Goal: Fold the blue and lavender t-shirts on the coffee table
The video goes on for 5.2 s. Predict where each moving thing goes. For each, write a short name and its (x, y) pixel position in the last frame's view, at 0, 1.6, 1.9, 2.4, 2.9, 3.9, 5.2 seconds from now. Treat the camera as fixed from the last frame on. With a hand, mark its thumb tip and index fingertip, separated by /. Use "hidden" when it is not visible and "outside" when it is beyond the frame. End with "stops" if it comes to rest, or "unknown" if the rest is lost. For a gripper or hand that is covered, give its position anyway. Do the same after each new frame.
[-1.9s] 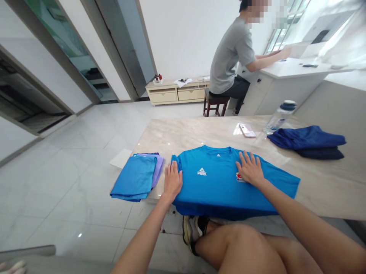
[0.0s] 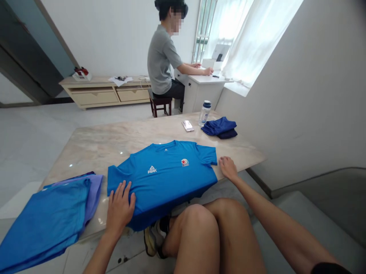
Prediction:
left hand: (133, 192)/(131, 181) (134, 192)/(134, 179) (126, 195)/(119, 185) unknown
right hand: (219, 159)/(219, 158) (212, 159)/(212, 162) (211, 160)/(211, 163) (211, 159)/(211, 163) (212, 159)/(211, 163) (184, 148)/(189, 148) (208, 168)/(204, 168)

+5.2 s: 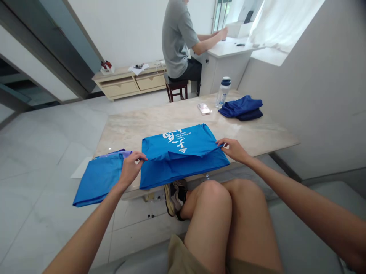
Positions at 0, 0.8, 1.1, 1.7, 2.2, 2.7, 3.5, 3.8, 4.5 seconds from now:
blue PEAK t-shirt with white print: (182, 155) (181, 153) (182, 156) (178, 156) (175, 159) (163, 162) (163, 163) (160, 161) (157, 166)
left hand: (145, 160)/(147, 162) (165, 181)/(166, 182) (177, 172)/(177, 174) (222, 164)/(219, 157) (214, 158)/(214, 158) (165, 168)/(167, 165) (144, 178)/(142, 176) (139, 179)/(136, 174) (136, 192)/(139, 188)
right hand: (222, 149)/(217, 149) (223, 168)/(221, 171) (243, 178)/(237, 178) (246, 185)/(240, 181) (211, 141)/(214, 147) (173, 129)/(173, 130) (162, 139)/(162, 136) (164, 136)/(163, 135) (182, 192)/(182, 195)

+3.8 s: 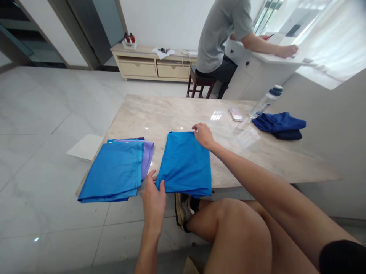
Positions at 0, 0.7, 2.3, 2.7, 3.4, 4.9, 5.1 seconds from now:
blue PEAK t-shirt with white print: (186, 164) (186, 167) (191, 172) (255, 176) outside (108, 174) (108, 174)
left hand: (161, 181)/(157, 172) (159, 198)/(160, 192) unknown
right hand: (194, 134)/(192, 133) (215, 210)/(214, 214) (212, 166)/(222, 172) unknown

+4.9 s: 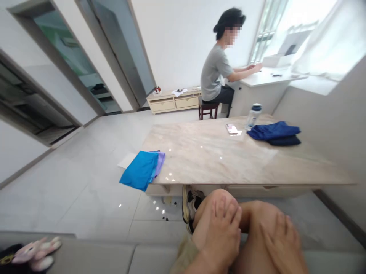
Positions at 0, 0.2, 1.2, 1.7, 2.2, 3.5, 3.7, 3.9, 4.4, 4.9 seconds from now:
blue PEAK t-shirt with white print: (140, 170) (140, 170) (140, 170) (140, 170) (140, 170) hidden (156, 138) (152, 136) (187, 135) (188, 139)
left hand: (241, 230)/(242, 208) (246, 228)/(249, 209) (245, 234)/(246, 211) (236, 232)/(232, 207) (184, 224)/(191, 225) unknown

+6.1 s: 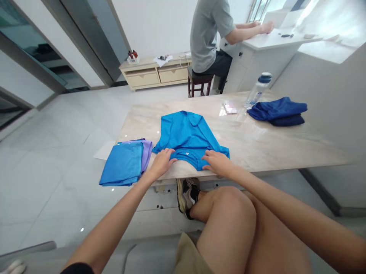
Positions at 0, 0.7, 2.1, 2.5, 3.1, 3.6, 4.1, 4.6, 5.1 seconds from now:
blue PEAK t-shirt with white print: (189, 139) (217, 230) (145, 239) (233, 194) (245, 176) (234, 209) (214, 189) (198, 173) (197, 168)
left hand: (176, 159)/(175, 155) outside/(178, 219) unknown
right hand: (204, 166)/(202, 162) (248, 160)/(234, 144) unknown

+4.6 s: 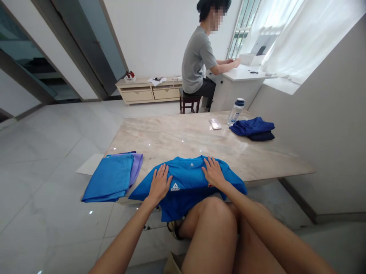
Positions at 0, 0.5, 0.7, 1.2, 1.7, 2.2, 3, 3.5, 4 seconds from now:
blue PEAK t-shirt with white print: (188, 185) (187, 179) (187, 175) (191, 166) (187, 163) (193, 163) (192, 165) (185, 167) (185, 165)
left hand: (172, 177)/(170, 166) (170, 166)/(168, 157) (168, 157)/(166, 149) (168, 140)/(166, 135) (172, 147)/(170, 141) (174, 154)/(172, 146) (165, 176)/(164, 174) (152, 168)/(151, 170) (152, 168)/(149, 162)
right hand: (203, 166)/(204, 158) (201, 158)/(201, 150) (198, 150)/(199, 143) (193, 133)/(194, 128) (199, 150)/(197, 141) (221, 148)/(223, 143) (224, 178)/(222, 170) (237, 150)/(238, 155) unknown

